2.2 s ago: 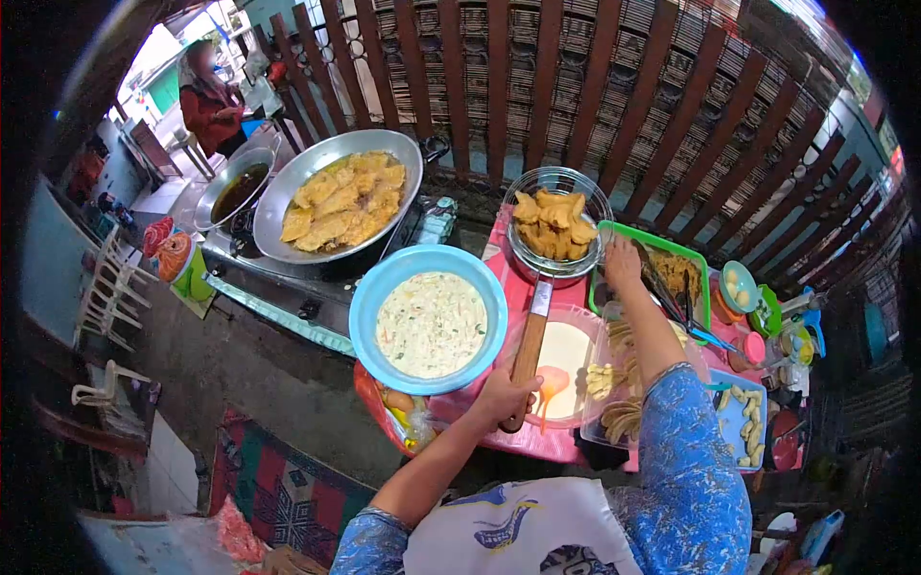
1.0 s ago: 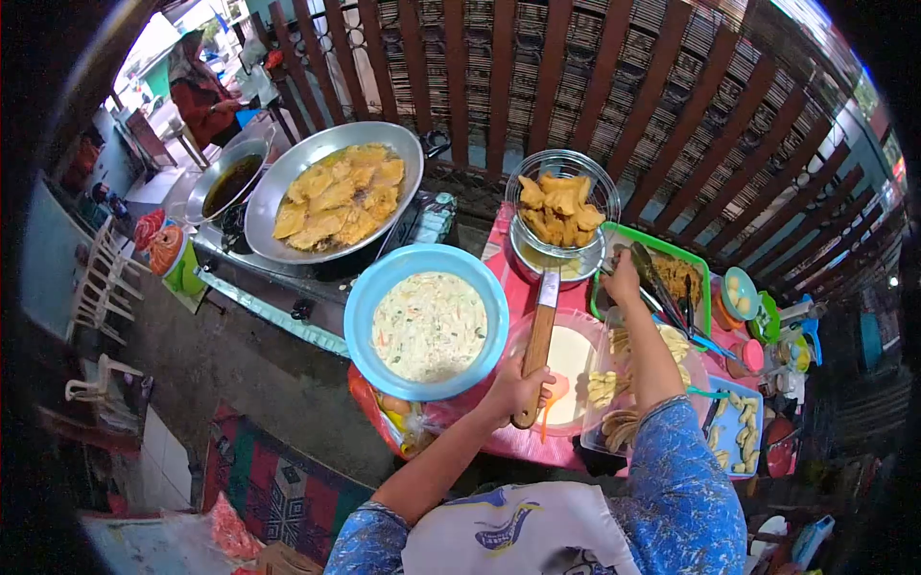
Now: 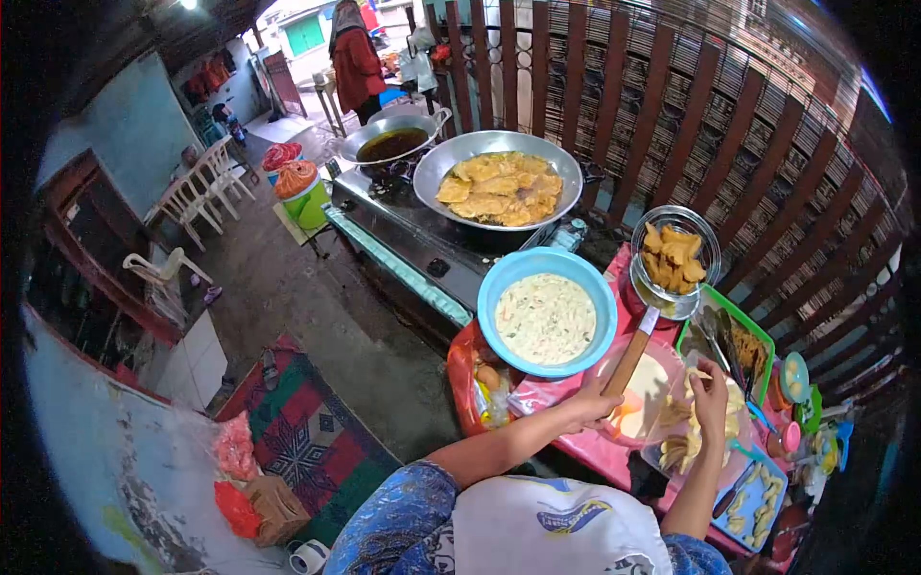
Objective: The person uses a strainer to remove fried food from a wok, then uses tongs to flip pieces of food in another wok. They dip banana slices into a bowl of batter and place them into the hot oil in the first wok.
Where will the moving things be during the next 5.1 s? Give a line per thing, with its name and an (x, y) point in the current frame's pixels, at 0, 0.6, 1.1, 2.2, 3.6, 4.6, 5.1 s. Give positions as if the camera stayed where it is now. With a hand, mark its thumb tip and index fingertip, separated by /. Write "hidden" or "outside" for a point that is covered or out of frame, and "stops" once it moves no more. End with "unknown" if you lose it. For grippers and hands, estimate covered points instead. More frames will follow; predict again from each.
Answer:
clear tray of sliced bananas: (694, 427) (694, 427) (694, 427) (703, 425) (548, 301) (540, 299) (547, 303)
fan-sliced banana: hidden (716, 469) (716, 469) (720, 462) (558, 335) (546, 337) (551, 339)
left hand: (625, 394)/(615, 378) (604, 409)/(606, 408) (554, 460)/(553, 449) (668, 398)/(672, 408) (487, 266)/(490, 280) (474, 269)/(476, 280) (441, 289)/(452, 286)
right hand: (693, 373)/(699, 359) (612, 477)/(622, 464) (624, 521)/(626, 519) (741, 457)/(729, 449) (588, 323)/(578, 330) (570, 328)/(594, 335) (529, 431)/(537, 419)

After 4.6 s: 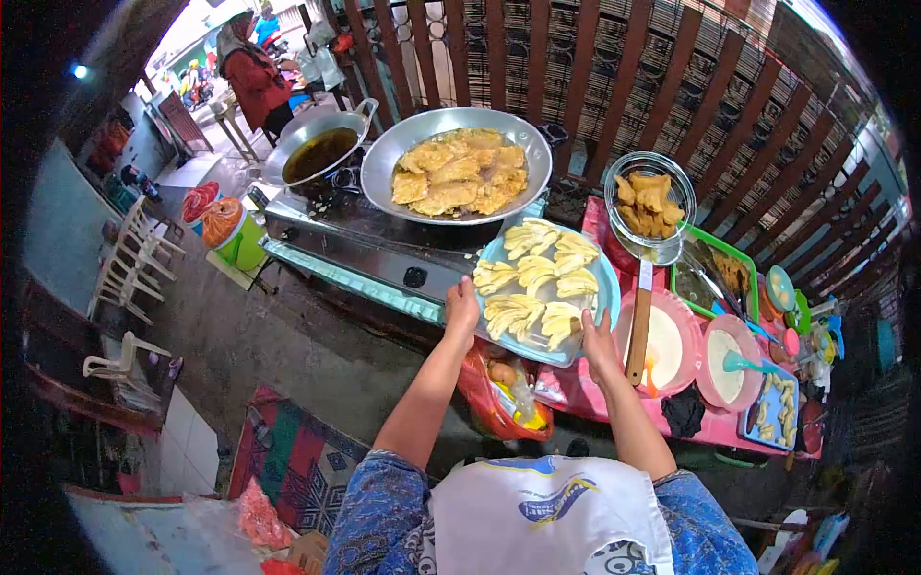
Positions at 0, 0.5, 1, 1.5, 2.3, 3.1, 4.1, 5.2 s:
left hand: (465, 273)/(465, 281) (439, 306)/(446, 299) (580, 345)/(559, 329) (768, 357)/(761, 334) (822, 384)/(819, 379) (791, 441)/(785, 446) (716, 447)/(712, 440) (734, 447)/(729, 440)
right hand: (586, 308)/(604, 305) (582, 425)/(582, 408) (684, 472)/(688, 456) (748, 481)/(746, 480) (770, 499)/(771, 497) (814, 381)/(811, 379) (766, 347)/(762, 338) (772, 396)/(769, 392)

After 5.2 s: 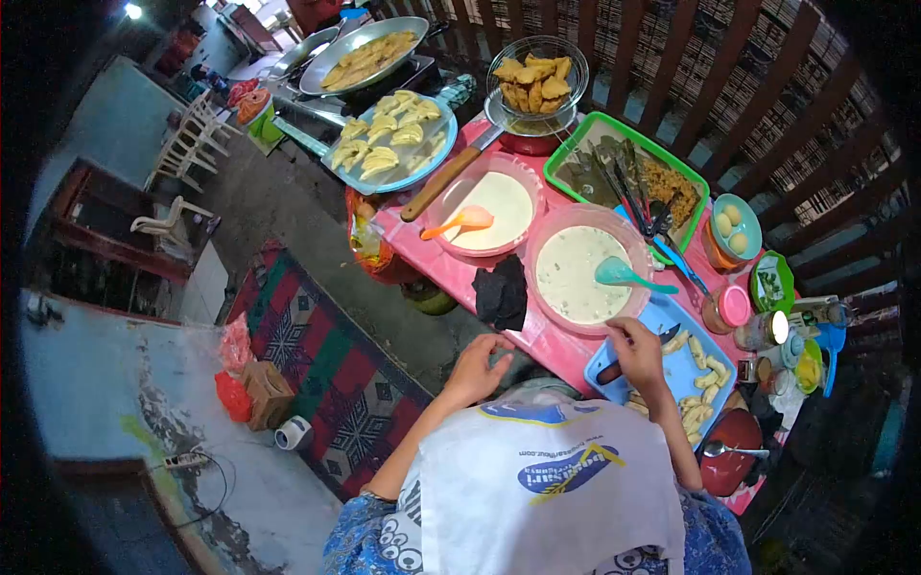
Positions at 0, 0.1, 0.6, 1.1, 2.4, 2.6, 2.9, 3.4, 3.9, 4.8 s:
black tongs: (635, 183) (635, 183) (635, 183) (635, 183) (635, 183) (639, 180) (599, 83) (357, 76) (359, 52) (355, 56)
orange plastic spoon: (465, 221) (465, 221) (465, 221) (482, 219) (511, 214) stops
left hand: (510, 355)/(509, 342) (486, 350)/(485, 338) (380, 270)/(387, 264) (392, 211)/(402, 209) (369, 308)/(369, 306) (377, 334)/(375, 333) (350, 332)/(350, 333) (321, 314)/(323, 316) (333, 353)/(336, 355) (332, 344)/(336, 345)
right hand: (616, 326)/(614, 319) (575, 312)/(571, 304) (445, 225)/(453, 211) (459, 232)/(464, 229) (621, 199)/(668, 190) (640, 213)/(676, 195) (568, 88)/(599, 81) (344, 63)/(346, 58) (342, 50)/(355, 41) (337, 62)/(343, 49)

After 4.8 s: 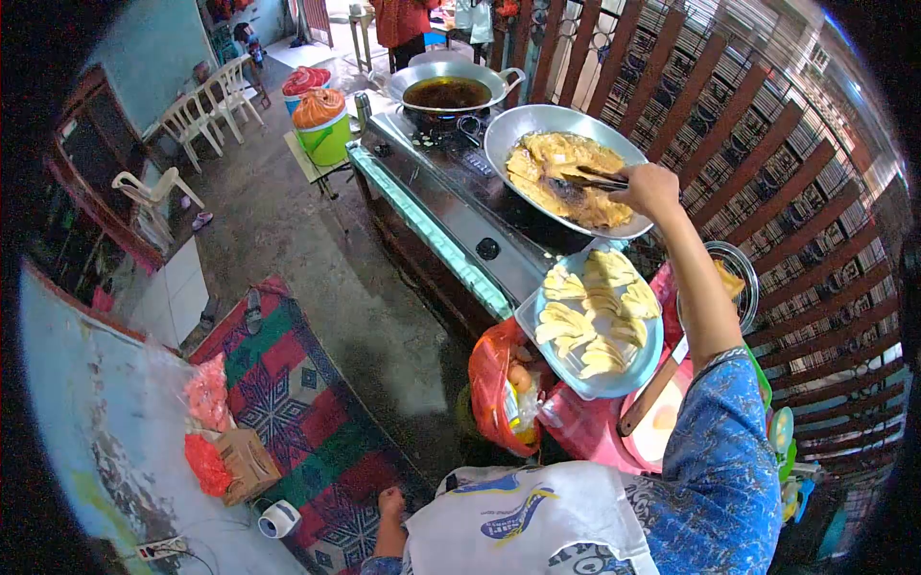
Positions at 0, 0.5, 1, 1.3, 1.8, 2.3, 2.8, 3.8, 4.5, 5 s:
black tongs: (599, 178) (611, 167) (592, 188) (590, 161) (602, 134) (606, 176) (591, 168) (639, 208) (657, 205) (672, 190)
left hand: (395, 480)/(396, 479) (396, 473)/(395, 473) (397, 474)/(398, 473) (395, 477)/(395, 475) (398, 476)/(397, 475) (399, 474)/(399, 473) (399, 471)/(399, 470) (400, 464)/(400, 461) stops
right hand: (615, 198)/(624, 181) (632, 177)/(636, 161) (619, 194)/(617, 173) (609, 176)/(610, 152) (617, 149)/(626, 141) (627, 180)/(633, 169) (601, 179)/(611, 166) (659, 217)/(666, 200) (681, 216)/(673, 186) (697, 200)/(690, 176)

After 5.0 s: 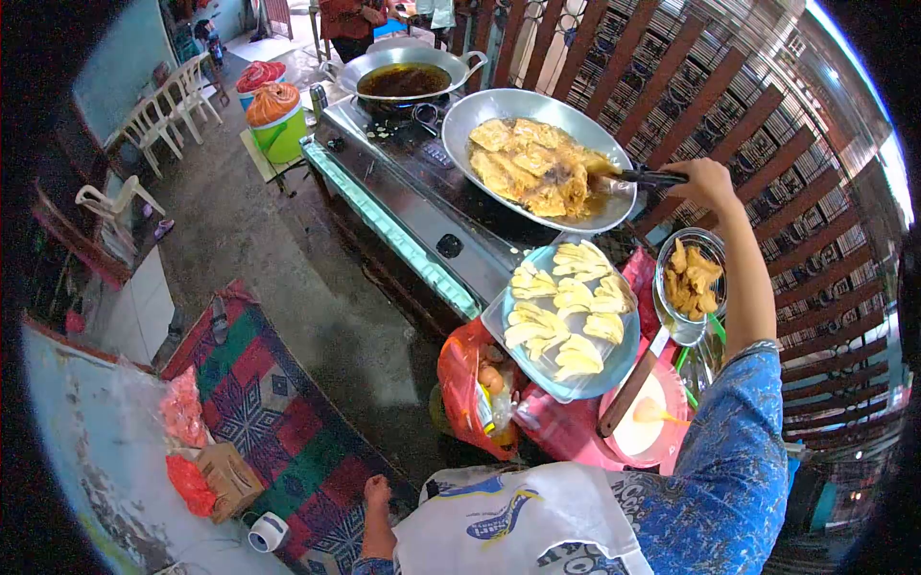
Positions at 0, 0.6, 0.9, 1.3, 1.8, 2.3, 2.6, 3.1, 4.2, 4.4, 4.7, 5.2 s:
black tongs: (648, 177) (626, 182) (624, 179) (568, 168) (533, 181) (567, 147) (576, 162) (730, 287) (717, 373) stops
left hand: (385, 474)/(384, 472) (387, 473)/(385, 471) (387, 476)/(386, 474) (385, 472)/(385, 472) (383, 474)/(384, 476) (377, 476)/(379, 477) (380, 473)/(381, 471) (389, 474)/(385, 475) (578, 467)/(575, 458) (609, 447)/(600, 438) (619, 436)/(609, 431) (619, 457)/(612, 447)
right hand: (677, 190)/(669, 164) (649, 197)/(646, 172) (645, 193)/(645, 170) (590, 184)/(601, 167) (555, 191)/(565, 170) (577, 166)/(599, 143) (586, 182)/(612, 159) (766, 301)/(750, 302) (700, 416)/(699, 410) (680, 424)/(682, 417) (680, 425)/(677, 422) (681, 438)/(677, 432)

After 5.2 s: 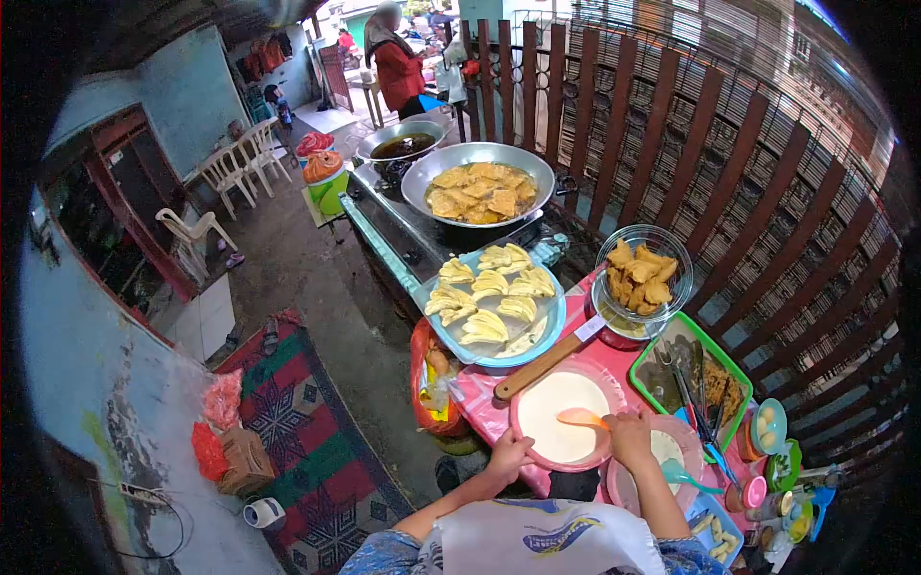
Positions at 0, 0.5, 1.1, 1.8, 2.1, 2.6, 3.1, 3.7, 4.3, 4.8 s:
pink bowl of plain batter: (566, 414) (538, 441) (468, 470) (329, 432) (312, 375) (330, 297) (319, 268) (310, 255) (317, 249) (318, 244)
orange plastic spoon: (583, 418) (562, 434) (491, 462) (350, 415) (331, 362) (348, 286) (327, 258) (317, 255) (317, 227) (332, 236)
fan-sliced banana: (484, 328) (484, 328) (484, 328) (480, 320) (479, 311) (415, 262) (303, 262) (296, 251) hidden hidden
left hand: (532, 435)/(530, 426) (500, 462)/(501, 453) (416, 495)/(421, 483) (292, 469)/(289, 455) (277, 407)/(274, 395) (286, 312)/(291, 306) (278, 274)/(283, 268) (272, 260)/(276, 256) (278, 253)/(284, 250) (280, 246)/(285, 242)
right hand: (612, 427)/(609, 421) (595, 442)/(589, 436) (521, 469)/(512, 458) (452, 310)/(460, 293) (453, 303)/(465, 291) (395, 244)/(402, 244) (311, 239)/(316, 231) (303, 233)/(309, 234) (302, 212)/(307, 211) (318, 218)/(325, 217)

